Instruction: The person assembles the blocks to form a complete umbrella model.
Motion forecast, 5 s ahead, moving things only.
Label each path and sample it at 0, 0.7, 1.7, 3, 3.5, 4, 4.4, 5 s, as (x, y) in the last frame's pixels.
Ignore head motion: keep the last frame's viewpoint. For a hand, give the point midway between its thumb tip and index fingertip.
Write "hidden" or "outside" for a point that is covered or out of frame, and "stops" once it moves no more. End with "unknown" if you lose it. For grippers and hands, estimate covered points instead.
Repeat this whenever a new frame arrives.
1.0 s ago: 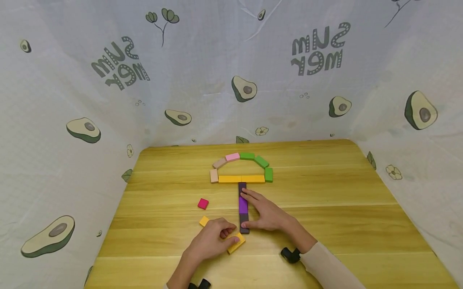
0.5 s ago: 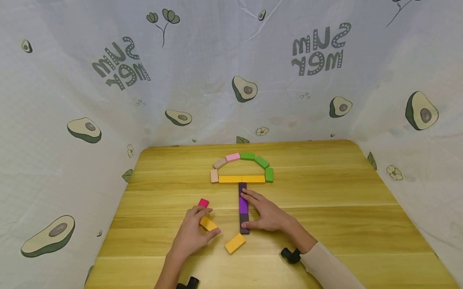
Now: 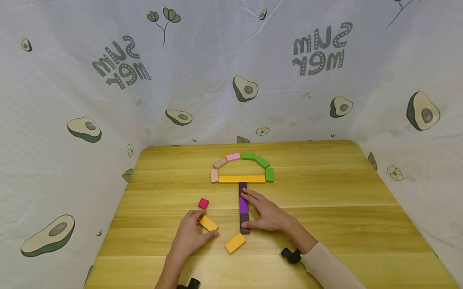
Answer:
yellow rectangular block: (209, 224) (212, 229) (218, 234) stops
left hand: (220, 223) (224, 231) (231, 237) (232, 238) (225, 222) (216, 203) (213, 205) (217, 211)

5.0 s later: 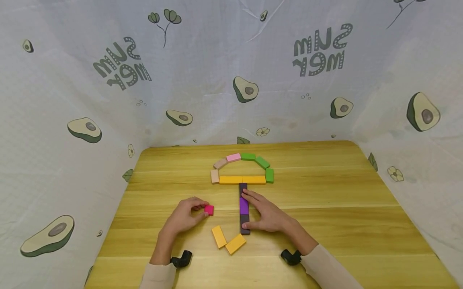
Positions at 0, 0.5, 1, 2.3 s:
small red square block: (209, 210) (216, 218) stops
left hand: (217, 212) (224, 219) (223, 222) (223, 217)

